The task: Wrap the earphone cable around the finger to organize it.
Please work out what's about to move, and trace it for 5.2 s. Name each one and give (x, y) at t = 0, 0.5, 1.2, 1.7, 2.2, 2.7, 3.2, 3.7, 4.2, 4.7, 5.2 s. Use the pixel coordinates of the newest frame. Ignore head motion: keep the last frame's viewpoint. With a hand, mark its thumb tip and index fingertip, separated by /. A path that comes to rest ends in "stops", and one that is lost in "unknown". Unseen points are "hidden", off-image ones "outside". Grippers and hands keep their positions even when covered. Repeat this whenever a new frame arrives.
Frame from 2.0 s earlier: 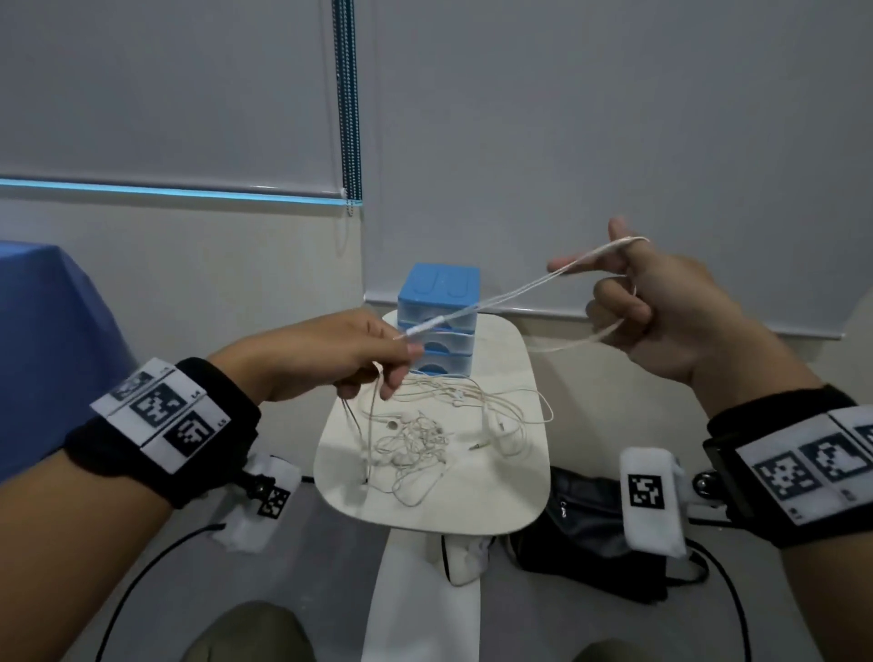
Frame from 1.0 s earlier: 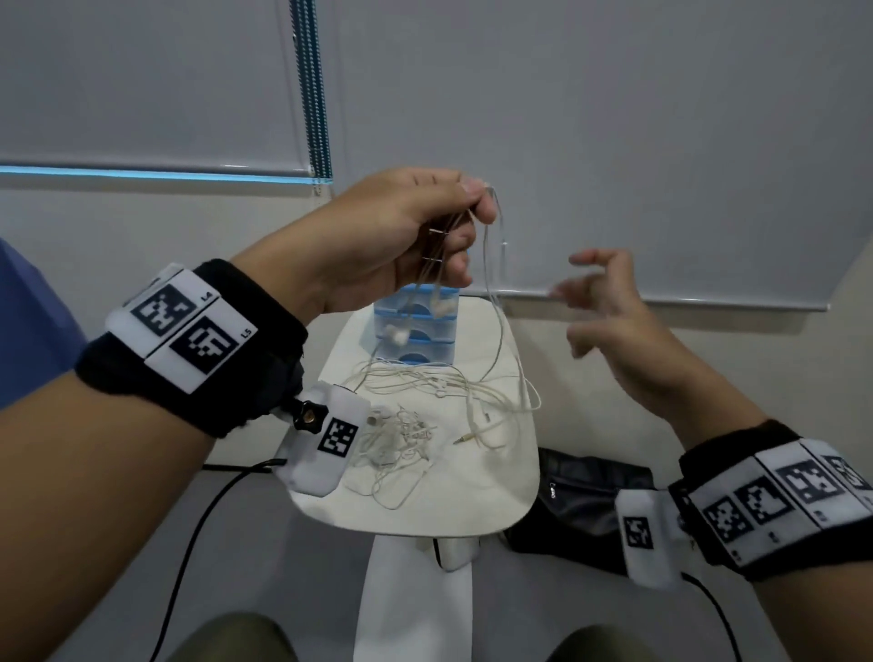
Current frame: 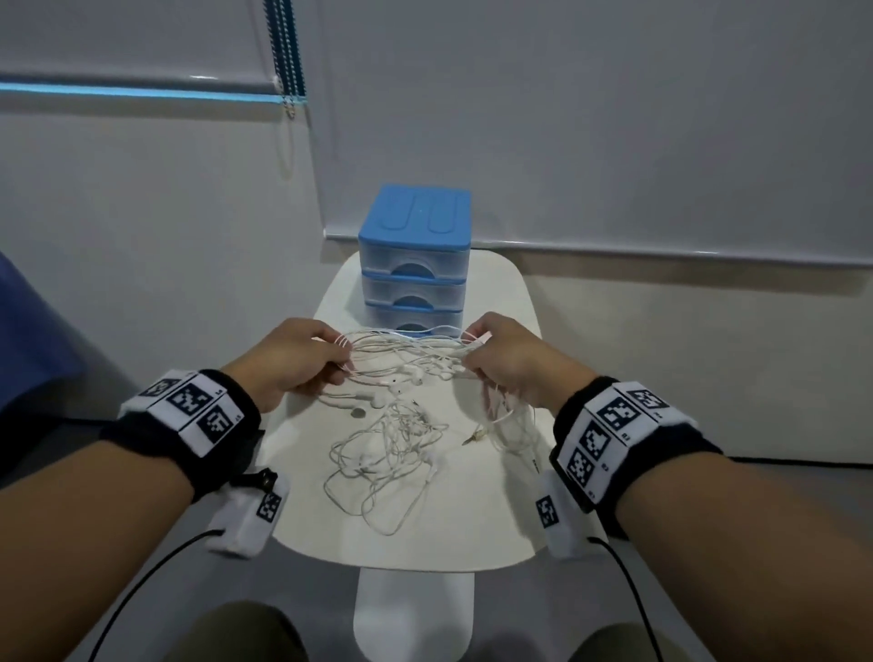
white wired earphones: (406, 349) (401, 348) (424, 358) stops
white earphones with kinked cable: (387, 455) (387, 455) (410, 451) (413, 481) (420, 546) (373, 520) (349, 508) (339, 497) (329, 488) (373, 554) (390, 532)
left hand: (350, 350)/(347, 354) (345, 359)/(338, 354) (404, 483)/(409, 431) (410, 444)/(420, 448) (426, 501)/(436, 488) (377, 487)/(388, 475) (316, 468)/(353, 449) (258, 430)/(250, 415) (207, 417)/(214, 384) (345, 498)/(328, 452) (416, 545)/(404, 474)
right hand: (469, 361)/(465, 345) (468, 376)/(458, 365) (451, 440)/(454, 430) (457, 473)/(462, 468) (469, 528)/(447, 523) (493, 504)/(493, 518) (525, 481)/(530, 476) (702, 445)/(681, 441) (754, 514)/(742, 501) (738, 449)/(681, 437) (530, 511)/(519, 441)

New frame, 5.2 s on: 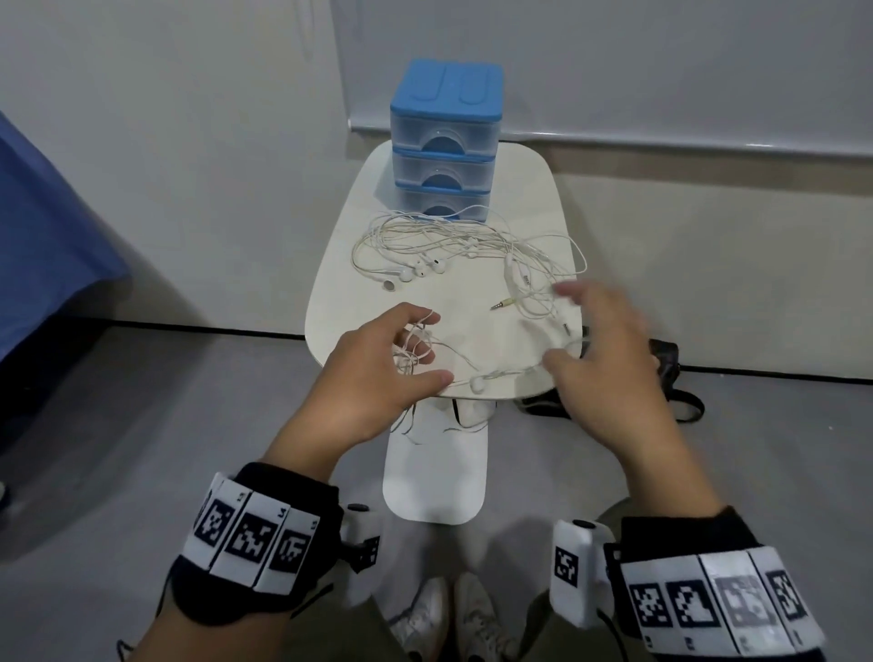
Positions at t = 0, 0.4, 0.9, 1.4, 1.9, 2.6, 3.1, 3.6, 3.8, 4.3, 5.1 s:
white earphones with kinked cable: (430, 362) (454, 367) (467, 368) (462, 367) (464, 371) (463, 369) (468, 353) (464, 368) (464, 372) (445, 360) (452, 311)
left hand: (450, 376)/(440, 321) (484, 393)/(474, 341) (477, 377)/(472, 364) (470, 377)/(467, 373) (470, 375)/(467, 375) (473, 376)/(470, 377) (476, 359)/(478, 354) (473, 373)/(475, 369) (468, 378)/(471, 375) (452, 359)/(454, 359) (451, 241)/(445, 266)
right hand: (550, 349)/(543, 292) (508, 368)/(501, 365) (509, 369)/(497, 370) (502, 363)/(509, 373) (506, 389)/(508, 359) (504, 354)/(507, 368) (514, 337)/(521, 368) (511, 394)/(507, 348) (513, 403)/(510, 367) (570, 364)/(568, 346) (493, 332)/(490, 355)

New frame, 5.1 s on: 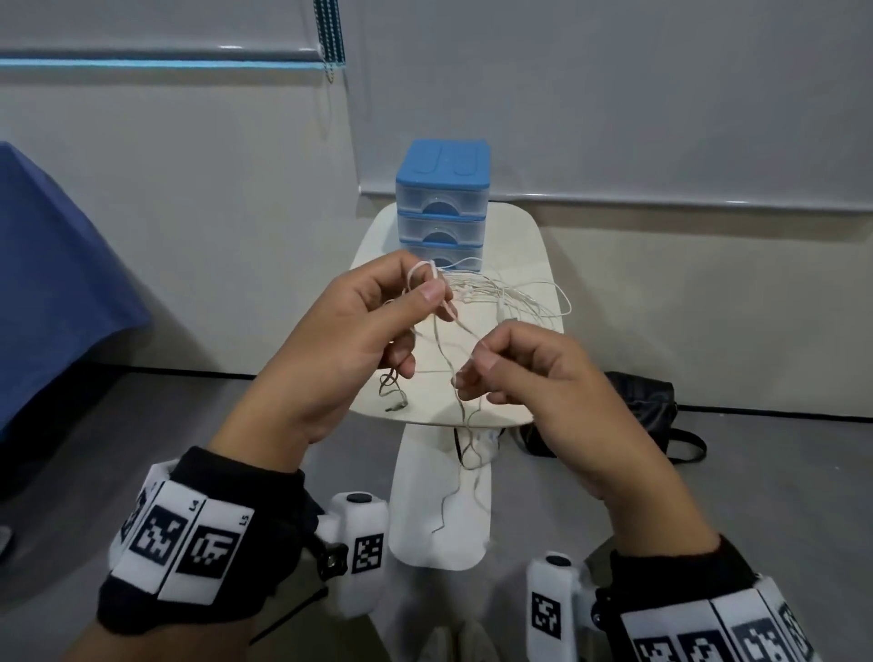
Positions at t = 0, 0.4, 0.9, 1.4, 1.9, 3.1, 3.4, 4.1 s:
white earphones with kinked cable: (443, 341) (412, 299) (429, 294) (423, 333) (499, 281) (534, 343) (529, 323) (475, 324)
left hand: (440, 286)/(436, 305) (411, 319)/(389, 281) (359, 350)/(362, 344) (386, 256)/(398, 251) (508, 208)/(524, 219) (533, 399)/(521, 411) (483, 340)/(484, 364) (466, 318)/(494, 310)
right hand: (479, 360)/(476, 379) (517, 293)/(511, 273) (643, 169)/(627, 181) (607, 374)/(598, 392) (471, 337)/(471, 300) (541, 258)/(535, 254) (595, 310)/(606, 331) (531, 306)/(504, 337)

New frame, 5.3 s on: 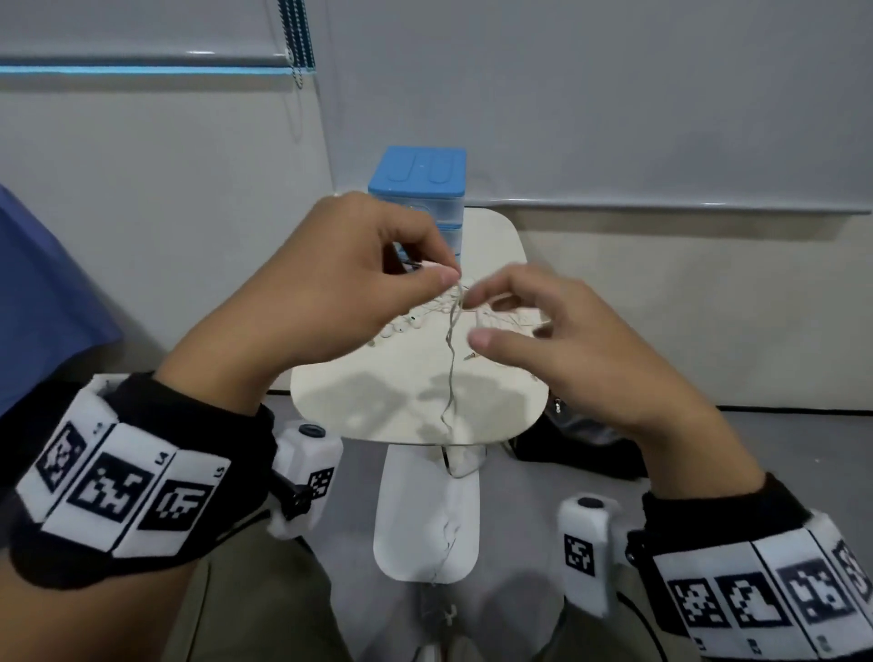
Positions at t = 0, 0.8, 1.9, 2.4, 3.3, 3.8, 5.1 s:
white earphones with kinked cable: (453, 328) (474, 340) (450, 226) (425, 207) (451, 239) (436, 184) (429, 146)
left hand: (451, 279)/(453, 286) (440, 195)/(431, 195) (451, 187)/(463, 250) (411, 128)/(416, 172) (455, 207)/(455, 249) (414, 190)/(420, 210) (441, 99)/(438, 133)
right hand: (467, 340)/(468, 323) (474, 177)/(470, 181) (660, 124)/(660, 113) (694, 294)/(672, 290) (493, 183)/(452, 241) (484, 177)/(474, 212) (467, 80)/(464, 123)

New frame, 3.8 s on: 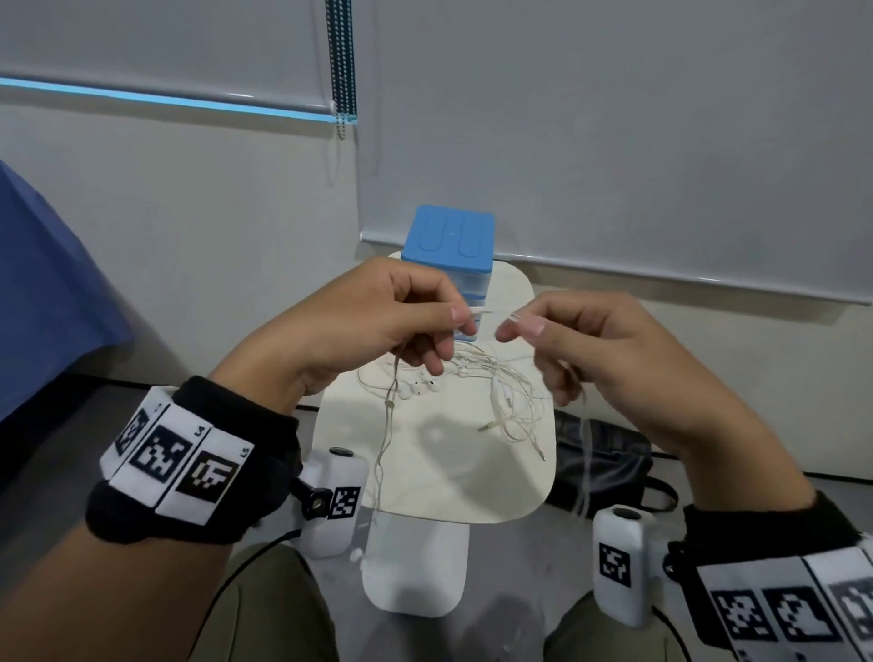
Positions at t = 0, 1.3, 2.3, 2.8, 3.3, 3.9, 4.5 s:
white earphones with kinked cable: (480, 317) (479, 292) (483, 332) (503, 337) (506, 348) (483, 347) (475, 313)
left hand: (459, 316)/(462, 336) (496, 258)/(490, 286) (492, 311)/(465, 357) (495, 323)/(463, 365) (494, 334)/(462, 380) (480, 321)/(446, 364) (464, 295)/(454, 352)
right hand: (525, 320)/(512, 346) (520, 240)/(513, 272) (569, 359)/(545, 328) (563, 296)/(561, 329) (562, 284)/(550, 346) (517, 311)/(546, 356) (493, 271)/(515, 316)

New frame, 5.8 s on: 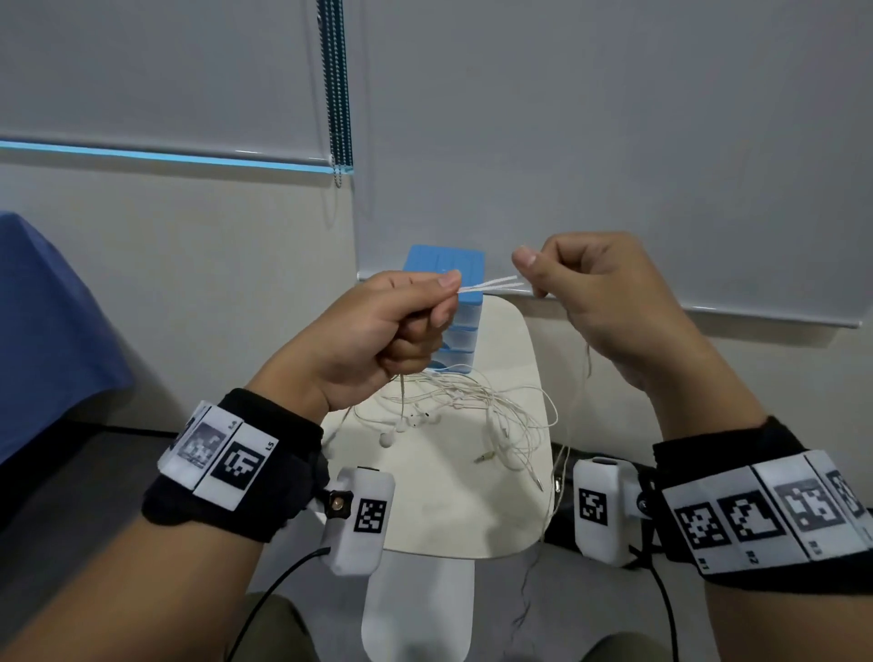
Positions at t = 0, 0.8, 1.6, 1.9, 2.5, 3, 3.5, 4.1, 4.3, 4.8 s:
white earphones with kinked cable: (480, 288) (438, 278) (464, 302) (435, 311) (452, 298) (464, 297) (471, 314) (451, 340) (450, 364) (463, 369)
left hand: (454, 282)/(432, 324) (408, 239)/(445, 241) (463, 281)/(493, 327) (439, 254)/(469, 252) (455, 241)/(487, 237) (467, 257)/(509, 280) (473, 289)/(500, 330) (471, 275)/(491, 308) (493, 254)/(473, 349) (484, 348)/(488, 341)
right hand: (521, 249)/(544, 299) (455, 323)/(459, 358) (515, 250)/(527, 285) (446, 369)/(463, 407) (473, 349)/(488, 383) (523, 271)/(531, 311) (499, 295)/(515, 331) (482, 334)/(476, 341) (470, 371)/(453, 362) (486, 351)/(502, 366)

